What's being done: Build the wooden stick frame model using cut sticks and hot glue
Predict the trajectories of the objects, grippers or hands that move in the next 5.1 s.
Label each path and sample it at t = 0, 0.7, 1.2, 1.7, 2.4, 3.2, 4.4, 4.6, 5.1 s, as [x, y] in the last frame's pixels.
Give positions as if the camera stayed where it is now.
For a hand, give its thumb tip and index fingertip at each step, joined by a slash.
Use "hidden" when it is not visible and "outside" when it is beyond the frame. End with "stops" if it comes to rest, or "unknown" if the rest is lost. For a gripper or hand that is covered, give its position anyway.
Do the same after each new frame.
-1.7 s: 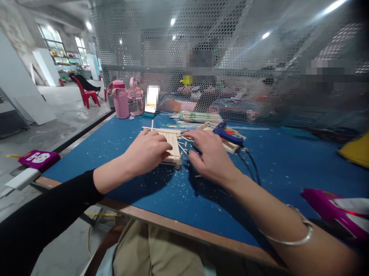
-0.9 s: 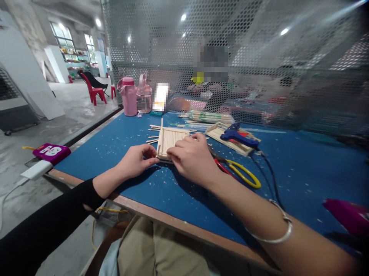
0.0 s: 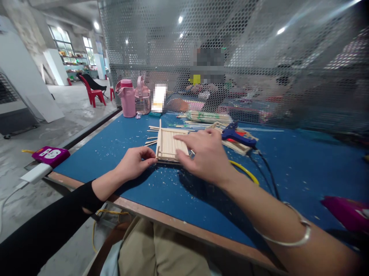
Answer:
thin cut wooden stick: [169, 154] [177, 156] [177, 155] [175, 154] [175, 154] [176, 153] [174, 153] [171, 154] [169, 153]
left hand: [156, 159]/[155, 160] [173, 154]/[173, 155] [172, 154]/[171, 159] [171, 154]/[170, 157] [169, 153]/[170, 156] [171, 153]/[169, 155] [172, 153]/[171, 153] [158, 146]/[161, 135] [155, 155]/[156, 152]
right hand: [179, 148]/[174, 140] [191, 164]/[192, 159] [187, 164]/[189, 166] [185, 165]/[186, 156] [184, 165]/[185, 159] [193, 154]/[191, 156] [180, 154]/[179, 155] stops

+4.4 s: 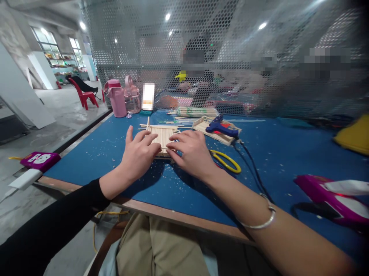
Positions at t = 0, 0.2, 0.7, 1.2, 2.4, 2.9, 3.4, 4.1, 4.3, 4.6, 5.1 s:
thin cut wooden stick: [162, 148] [160, 149] [158, 148] [158, 148] [165, 149] [165, 149] [165, 148] [158, 148] [158, 148] [157, 150] [155, 149]
left hand: [160, 148]/[160, 148] [146, 142]/[148, 132] [144, 151]/[146, 148] [143, 150]/[146, 149] [163, 148]/[162, 149] [161, 147]/[162, 150] [161, 147]/[163, 149] [136, 150]/[140, 147] [144, 152]/[148, 151] [142, 151]/[144, 146] [144, 153]/[141, 143]
right hand: [168, 148]/[167, 150] [167, 148]/[166, 150] [167, 149]/[165, 150] [167, 149]/[164, 151] [176, 151]/[173, 151] [176, 151]/[173, 152] [176, 151]/[173, 153] [176, 150]/[174, 153] [176, 150]/[173, 153] [174, 152]/[171, 154] [159, 151]/[158, 147]

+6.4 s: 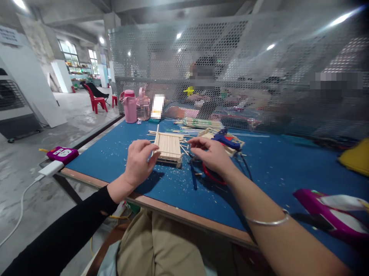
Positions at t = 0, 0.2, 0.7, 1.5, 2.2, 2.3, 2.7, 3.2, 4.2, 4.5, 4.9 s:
thin cut wooden stick: [168, 153] [173, 153] [170, 154] [169, 153] [167, 153] [167, 154] [168, 152] [168, 153] [176, 153] [174, 153] [166, 152]
left hand: [158, 151]/[158, 148] [170, 154]/[171, 151] [167, 152]/[165, 154] [165, 152]/[166, 152] [150, 148]/[151, 141] [159, 151]/[160, 145] [163, 150]/[163, 152] [163, 151]/[163, 153] [175, 153]/[174, 155] [171, 151]/[174, 146] [150, 148]/[152, 149]
right hand: [192, 148]/[186, 144] [184, 157]/[183, 153] [183, 152]/[180, 153] [183, 153]/[179, 154] [184, 153]/[179, 153] [185, 154]/[179, 152] [183, 153]/[181, 155] [182, 154]/[180, 155] [182, 155]/[179, 154] [185, 153]/[180, 150] [180, 154]/[179, 151]

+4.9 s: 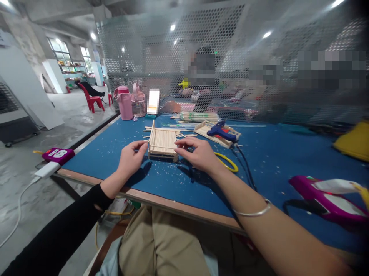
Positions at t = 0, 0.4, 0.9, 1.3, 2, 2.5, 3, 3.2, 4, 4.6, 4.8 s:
thin cut wooden stick: [162, 147] [162, 147] [164, 146] [164, 148] [165, 148] [175, 148] [175, 148] [175, 147] [177, 147] [175, 146] [165, 147]
left hand: [146, 144]/[148, 145] [149, 148]/[152, 145] [151, 147]/[152, 146] [151, 147]/[152, 147] [151, 149]/[152, 148] [170, 147]/[170, 150] [169, 147]/[172, 149] [168, 146]/[173, 147] [170, 146]/[175, 148] [167, 144]/[174, 141] [143, 131]/[148, 122]
right hand: [176, 148]/[174, 145] [174, 147]/[172, 150] [176, 140]/[173, 137] [183, 161]/[177, 150] [178, 148]/[176, 150] [178, 148]/[177, 150] [178, 150]/[175, 151] [180, 149]/[175, 150] stops

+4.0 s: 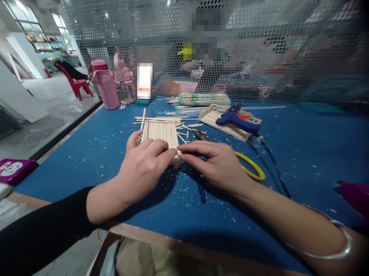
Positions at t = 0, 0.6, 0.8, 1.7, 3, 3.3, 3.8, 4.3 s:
thin cut wooden stick: [177, 152] [175, 151] [160, 151] stops
left hand: [166, 152]/[174, 152] [162, 150]/[173, 144] [122, 132]/[130, 116] [139, 151]/[142, 150] stops
right hand: [182, 154]/[174, 152] [182, 152]/[177, 156] [182, 152]/[177, 156] [182, 151]/[176, 156] [186, 155]/[177, 153] [184, 155]/[175, 154] [184, 155]/[178, 146] [234, 125]/[247, 113]

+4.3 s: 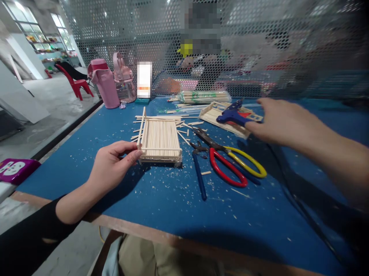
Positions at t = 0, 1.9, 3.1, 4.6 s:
blue hot glue gun: [238, 117] [259, 150] [266, 150] hidden
left hand: [141, 152]/[142, 149] [150, 149]/[150, 146] [148, 151]/[153, 148] [134, 143]/[128, 118]
right hand: [234, 122]/[248, 110] [261, 162]/[260, 184] [265, 163]/[254, 174] unknown

